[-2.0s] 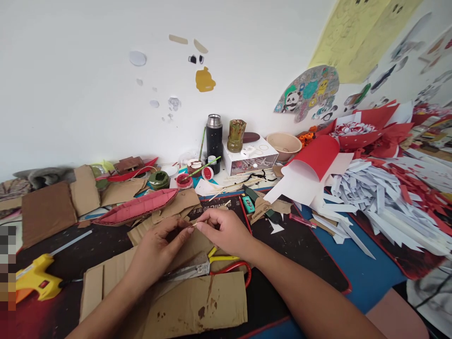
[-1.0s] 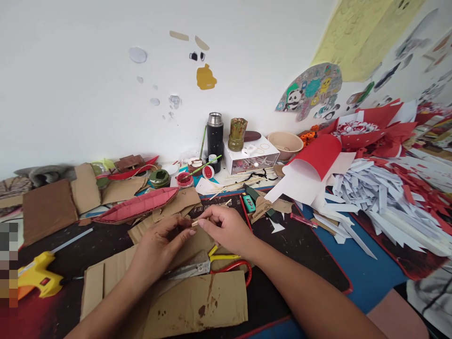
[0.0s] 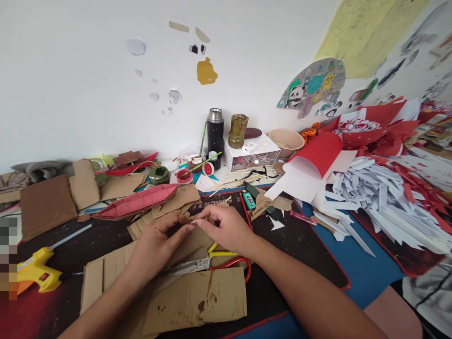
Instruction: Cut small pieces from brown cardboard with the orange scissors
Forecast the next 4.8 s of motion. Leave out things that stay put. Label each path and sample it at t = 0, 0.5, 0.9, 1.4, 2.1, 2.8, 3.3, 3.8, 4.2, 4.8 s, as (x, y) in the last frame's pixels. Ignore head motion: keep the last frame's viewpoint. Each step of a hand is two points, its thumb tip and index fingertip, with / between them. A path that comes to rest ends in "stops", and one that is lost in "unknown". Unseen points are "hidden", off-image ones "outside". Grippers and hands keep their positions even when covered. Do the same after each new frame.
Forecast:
scissors with orange and yellow handles: (210, 262) (210, 262) (210, 262) (210, 262) (210, 262) (210, 262) (208, 260) (216, 254) (225, 233) (207, 213)
small brown cardboard strip: (194, 222) (192, 222) (193, 220) (193, 219) (196, 213) (131, 194) (153, 240) (177, 258) (193, 270) (167, 237)
left hand: (193, 224)/(192, 230) (193, 224)/(189, 230) (192, 223)/(189, 227) (192, 222)/(189, 229) (194, 216)/(193, 220) (134, 197)/(134, 203) (148, 243)/(151, 248) (187, 276)/(187, 279) (191, 276)/(187, 280) (165, 238)/(166, 247)
right hand: (195, 223)/(195, 224) (194, 222)/(194, 223) (203, 199)/(204, 205) (235, 215)/(236, 222) (251, 222)/(247, 228) (248, 222)/(244, 228) (218, 257)/(212, 238) (234, 247)/(218, 239) (242, 231)/(231, 229) (210, 218)/(216, 210)

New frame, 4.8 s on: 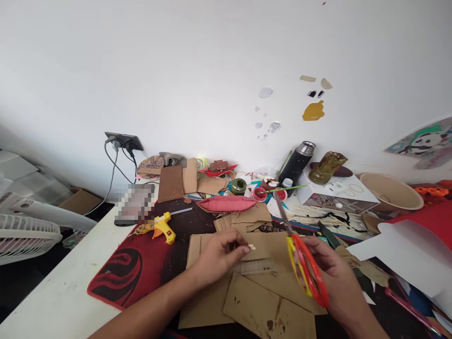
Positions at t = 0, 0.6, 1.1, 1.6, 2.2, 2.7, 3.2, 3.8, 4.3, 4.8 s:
scissors with orange and yellow handles: (295, 245) (282, 226) (275, 236) (289, 232) (291, 244) (282, 244) (286, 247) (284, 247) stops
small brown cardboard strip: (251, 247) (276, 214) (273, 226) (268, 208) (271, 210) (272, 216) stops
left hand: (251, 247)/(247, 254) (280, 212)/(272, 217) (282, 226)/(269, 229) (267, 210)/(257, 209) (268, 212)/(258, 212) (266, 215)/(261, 218) (268, 217)/(263, 218) (267, 218)/(265, 221) (267, 218)/(266, 221) (265, 218)/(265, 224)
right hand: (298, 251)/(295, 243) (286, 227)/(274, 231) (280, 245)/(257, 229) (306, 233)/(269, 223) (287, 239)/(265, 238) (268, 243)/(268, 248) (271, 245)/(269, 251) (269, 243)/(269, 251) (265, 243)/(270, 253) (265, 242)/(268, 255)

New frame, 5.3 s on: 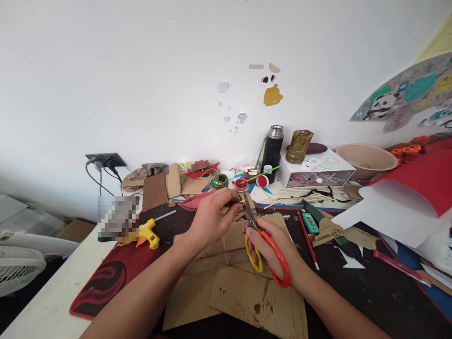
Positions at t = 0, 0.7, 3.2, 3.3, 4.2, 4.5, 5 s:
small brown cardboard strip: (242, 202) (241, 202) (243, 236) stops
right hand: (242, 227)/(245, 236) (238, 230)/(239, 236) (245, 221)/(242, 225) (245, 221)/(242, 225) (243, 224)/(240, 228) (243, 228)/(240, 232) (242, 234)/(244, 242)

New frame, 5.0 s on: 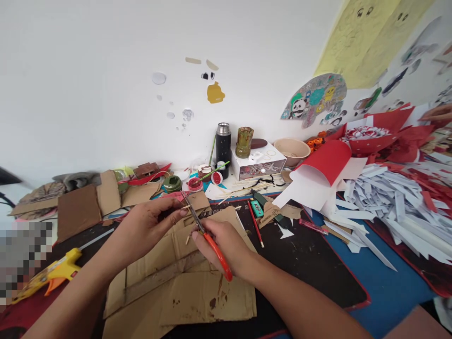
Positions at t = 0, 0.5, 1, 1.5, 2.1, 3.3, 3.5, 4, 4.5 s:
right hand: (194, 237)/(197, 243) (195, 234)/(198, 243) (199, 234)/(200, 242) (190, 240)/(190, 234) (193, 236)/(198, 241) (193, 237)/(197, 241) (195, 234)/(198, 240) (191, 238)/(194, 237) (187, 246)/(193, 238)

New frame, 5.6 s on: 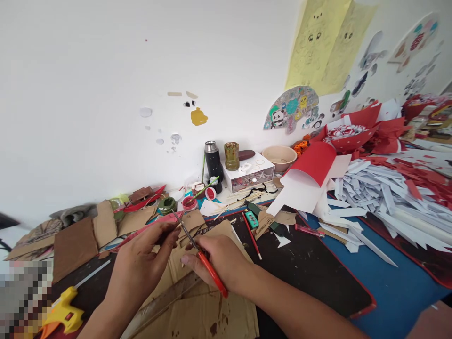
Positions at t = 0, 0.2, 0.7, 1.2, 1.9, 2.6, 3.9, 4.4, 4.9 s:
right hand: (183, 262)/(194, 262) (180, 269)/(190, 262) (176, 279)/(183, 263) (180, 269)/(184, 262) (187, 261)/(193, 263) (172, 284)/(178, 256) (177, 273)/(183, 260) (173, 281)/(182, 257) (184, 265)/(193, 270)

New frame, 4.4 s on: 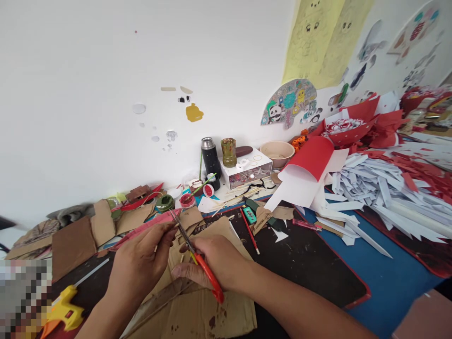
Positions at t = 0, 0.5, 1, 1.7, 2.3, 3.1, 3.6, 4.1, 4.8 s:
right hand: (170, 277)/(180, 254) (182, 262)/(190, 267) (189, 255)/(197, 258) (184, 259)/(189, 255) (174, 271)/(176, 253) unknown

